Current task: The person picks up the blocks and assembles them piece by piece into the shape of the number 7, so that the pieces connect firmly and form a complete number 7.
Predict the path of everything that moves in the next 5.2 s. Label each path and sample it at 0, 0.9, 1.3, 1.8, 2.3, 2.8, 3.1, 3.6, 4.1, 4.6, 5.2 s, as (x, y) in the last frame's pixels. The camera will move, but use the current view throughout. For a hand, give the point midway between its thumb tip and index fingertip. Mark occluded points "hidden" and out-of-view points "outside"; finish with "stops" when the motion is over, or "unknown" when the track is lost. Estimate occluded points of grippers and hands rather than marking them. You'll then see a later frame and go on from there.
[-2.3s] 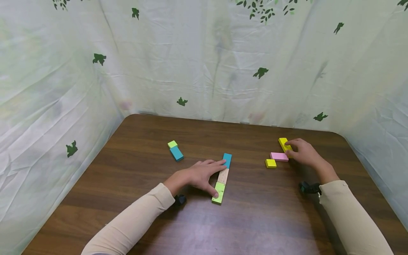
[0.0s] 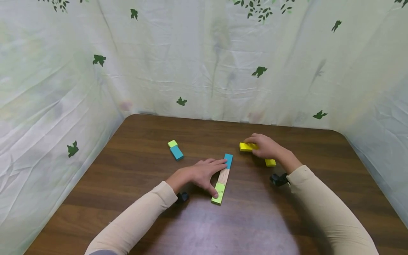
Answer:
long yellow block: (249, 147) (239, 152) (238, 151) (234, 150) stops
right hand: (242, 147) (232, 151) (231, 150) (228, 149) (226, 149) (226, 150) stops

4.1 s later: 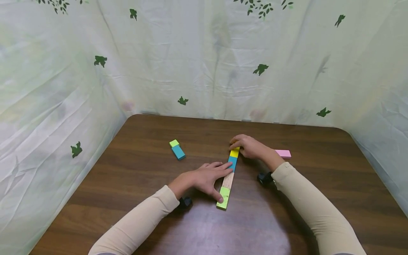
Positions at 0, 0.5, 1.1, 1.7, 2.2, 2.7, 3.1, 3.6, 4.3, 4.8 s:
small yellow block: hidden hidden hidden (273, 161) (273, 161) (271, 162) (272, 164) (271, 167) (270, 166) (263, 158)
right hand: (229, 149) (230, 149) (231, 148) (261, 150) (266, 160) (263, 163) (261, 165) (263, 166) (262, 166) (255, 158)

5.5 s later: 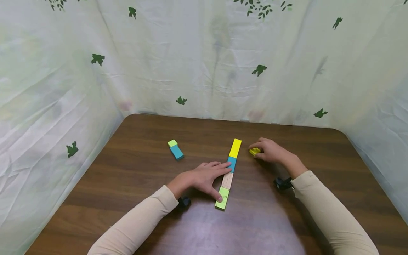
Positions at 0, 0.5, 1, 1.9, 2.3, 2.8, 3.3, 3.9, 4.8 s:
small yellow block: (254, 152) (255, 147) (249, 139) (242, 136) stops
right hand: (246, 153) (246, 148) (242, 139) (237, 136) (234, 135) (233, 135) (233, 135) (237, 134) (278, 151)

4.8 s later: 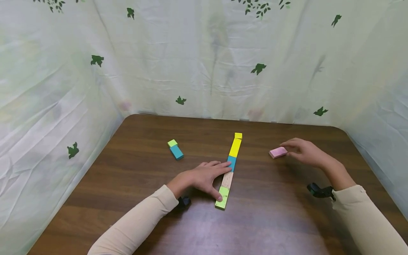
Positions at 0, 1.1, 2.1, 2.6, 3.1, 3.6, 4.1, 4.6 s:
pink block: (278, 152) (277, 153) (270, 147) (250, 133) (229, 130) (223, 133) stops
right hand: (278, 150) (272, 152) (264, 146) (244, 134) (224, 130) (217, 133) stops

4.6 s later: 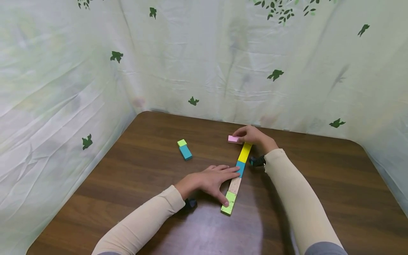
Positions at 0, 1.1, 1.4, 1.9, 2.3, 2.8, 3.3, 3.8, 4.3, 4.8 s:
right hand: (229, 138) (241, 137) (240, 138) (237, 138) (237, 139) (240, 136) (239, 140) (237, 141) (236, 144) (236, 144)

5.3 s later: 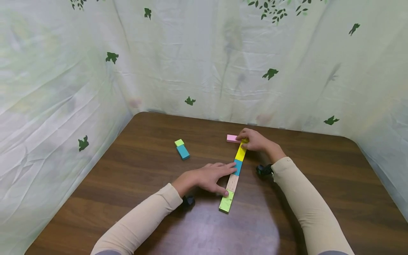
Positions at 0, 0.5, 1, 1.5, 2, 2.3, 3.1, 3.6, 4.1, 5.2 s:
teal block: (183, 152) (183, 152) (183, 152) (183, 153) (186, 152) (191, 150) (206, 145) (212, 140) (216, 139) (220, 137)
left hand: (227, 180) (188, 151) (178, 151) (179, 153) (182, 151) (187, 149) (202, 145) (208, 140) (212, 138) (216, 136)

